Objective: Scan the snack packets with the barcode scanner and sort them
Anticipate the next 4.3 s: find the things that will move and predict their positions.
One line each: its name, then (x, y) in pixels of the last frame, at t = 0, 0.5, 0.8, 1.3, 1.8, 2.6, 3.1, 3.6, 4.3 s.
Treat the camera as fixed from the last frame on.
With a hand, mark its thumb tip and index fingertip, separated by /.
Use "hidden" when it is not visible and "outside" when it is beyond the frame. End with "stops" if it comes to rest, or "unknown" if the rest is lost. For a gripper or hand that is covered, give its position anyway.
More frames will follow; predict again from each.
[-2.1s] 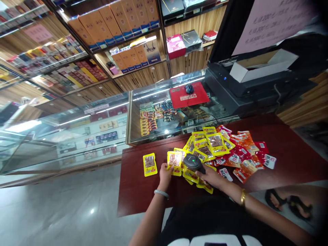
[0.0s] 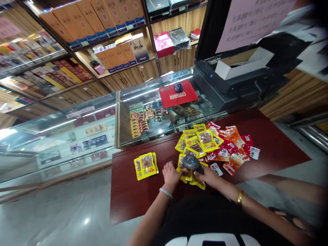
dark gray barcode scanner: (191, 163) (194, 164) (186, 164) (185, 168) (195, 172) (196, 167) (197, 164) (190, 165) (203, 165)
yellow snack packet: (183, 164) (177, 162) (170, 165) (155, 170) (155, 170) (155, 170) (155, 170) (155, 170) hidden
yellow snack packet: hidden (181, 174) (181, 174) (181, 174) (177, 168) (151, 166) stops
yellow snack packet: hidden hidden hidden (189, 156) (189, 156) (189, 156) (181, 159) (154, 161) (164, 154)
yellow snack packet: hidden hidden (197, 179) (197, 179) (197, 179) (197, 179) (197, 179) (197, 179) (193, 168)
left hand: (181, 169)/(173, 164) (176, 163)/(172, 164) (170, 165)/(167, 166) (172, 168)/(166, 161) (174, 169)/(172, 165) (167, 164)/(161, 158) (179, 162)/(177, 160) (161, 165)/(155, 161) (189, 169)/(184, 166)
right hand: (193, 172)/(193, 170) (195, 173)/(196, 171) (188, 175)/(188, 172) (186, 180)/(186, 174) (193, 183)/(194, 177) unknown

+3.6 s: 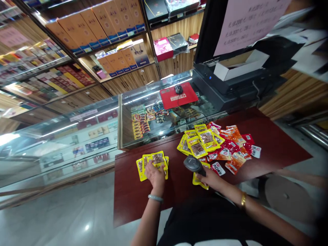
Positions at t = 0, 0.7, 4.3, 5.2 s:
dark gray barcode scanner: (193, 164) (206, 164) (192, 164) (206, 163)
yellow snack packet: (157, 161) (167, 155) hidden hidden
yellow snack packet: (200, 177) (197, 164) hidden hidden
yellow snack packet: hidden hidden (170, 152) (156, 156)
left hand: (164, 164)/(158, 161) (192, 169)/(187, 165) (169, 161)/(167, 159) (187, 146)/(184, 145)
right hand: (196, 174)/(196, 172) (206, 174)/(207, 172) (196, 173)/(193, 169) (209, 171)/(205, 166)

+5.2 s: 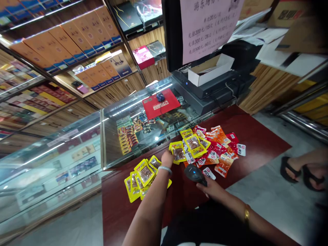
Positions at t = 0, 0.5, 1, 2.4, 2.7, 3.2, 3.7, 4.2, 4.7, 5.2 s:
dark gray barcode scanner: (193, 174) (190, 172) (179, 179) (181, 174) (172, 185) (170, 191) (186, 172) (212, 152) (206, 155) (197, 167)
yellow snack packet: (177, 152) (176, 154) (158, 174) (147, 183) stops
yellow snack packet: hidden hidden (172, 155) (164, 173) (153, 186) (137, 201) (134, 202) (140, 205) stops
yellow snack packet: (194, 145) (194, 145) (194, 145) (194, 145) (194, 145) (194, 145) (194, 145) (193, 143) (188, 162) (167, 176)
left hand: (175, 156)/(172, 154) (175, 156)/(173, 156) (156, 177)/(153, 178) (165, 176)/(163, 177) (154, 191)/(152, 189) (141, 205)/(140, 209) (152, 192)/(147, 191) (199, 150)/(186, 144) (190, 166)/(179, 159) (168, 187)/(159, 178)
right hand: (196, 184)/(193, 176) (191, 182)/(190, 176) (182, 192)/(181, 183) (183, 185)/(184, 179) (175, 198)/(175, 188) (173, 206)/(172, 193) (189, 183)/(189, 177) (216, 160)/(213, 156) (212, 165)/(208, 162) (203, 179)/(197, 171)

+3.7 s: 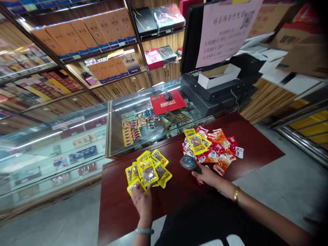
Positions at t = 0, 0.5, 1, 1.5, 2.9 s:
dark gray barcode scanner: (189, 163) (214, 148) (208, 151) (200, 160) (196, 161)
yellow snack packet: (197, 143) (195, 141) (190, 157) (169, 167) hidden
yellow snack packet: (190, 133) (190, 133) (190, 133) (190, 133) (176, 152)
left hand: (154, 181)/(149, 180) (201, 148)/(189, 142) (191, 160)/(182, 154) (170, 177)/(162, 169) (173, 160)/(173, 158)
right hand: (191, 173)/(191, 169) (218, 155)/(214, 153) (214, 159)/(210, 158) (205, 169)/(198, 164) (203, 169)/(195, 163)

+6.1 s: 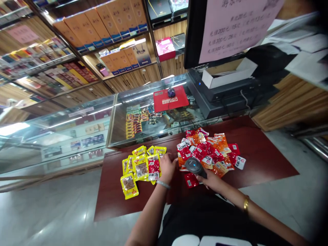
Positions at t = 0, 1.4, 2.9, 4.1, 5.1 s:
dark gray barcode scanner: (194, 166) (188, 168) (189, 169) (185, 170) (198, 169)
red and white snack packet: (184, 152) (150, 160) (154, 154) (154, 154) hidden
red and white snack packet: hidden (184, 149) (147, 162) (151, 161) (151, 161)
orange snack packet: (182, 161) (182, 161) (182, 161) (168, 158) (153, 144)
left hand: (175, 158)/(169, 155) (152, 158)/(143, 155) (163, 162)/(158, 157) (170, 155)/(169, 155) (185, 155)/(179, 151)
right hand: (196, 176)/(194, 171) (191, 178)/(189, 173) (191, 178)/(191, 175) (188, 181)/(186, 174) (200, 179)/(198, 174)

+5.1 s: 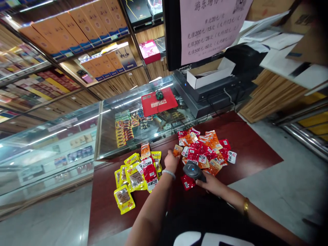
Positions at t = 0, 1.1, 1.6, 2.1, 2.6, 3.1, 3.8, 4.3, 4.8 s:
dark gray barcode scanner: (192, 171) (196, 169) (204, 170) (194, 169) (189, 170) (204, 170) (192, 166) (201, 169) (199, 172)
orange snack packet: (177, 151) (152, 171) stops
red and white snack packet: (188, 152) (169, 158) (168, 162) stops
red and white snack packet: hidden (188, 153) (190, 154) (173, 161) (169, 157) stops
red and white snack packet: hidden hidden hidden hidden hidden (190, 159) (180, 164) (162, 162) (162, 162)
red and white snack packet: (188, 182) (188, 182) (188, 182) (188, 182) (188, 182) (188, 182) (188, 182) (188, 182) (179, 174)
left hand: (179, 157)/(173, 154) (172, 163)/(169, 158) (180, 152)/(180, 154) (164, 158)/(164, 160) (155, 162)/(150, 160) (189, 166)/(185, 164) (181, 168)/(179, 170) (193, 182)/(187, 171) (180, 175)/(175, 172)
right hand: (195, 181)/(193, 175) (198, 179)/(196, 176) (206, 181)/(203, 175) (196, 180)/(194, 175) (193, 181)/(191, 175) (205, 180)/(203, 175) (195, 177)/(195, 174) (203, 179)/(204, 176) (202, 183)/(203, 180)

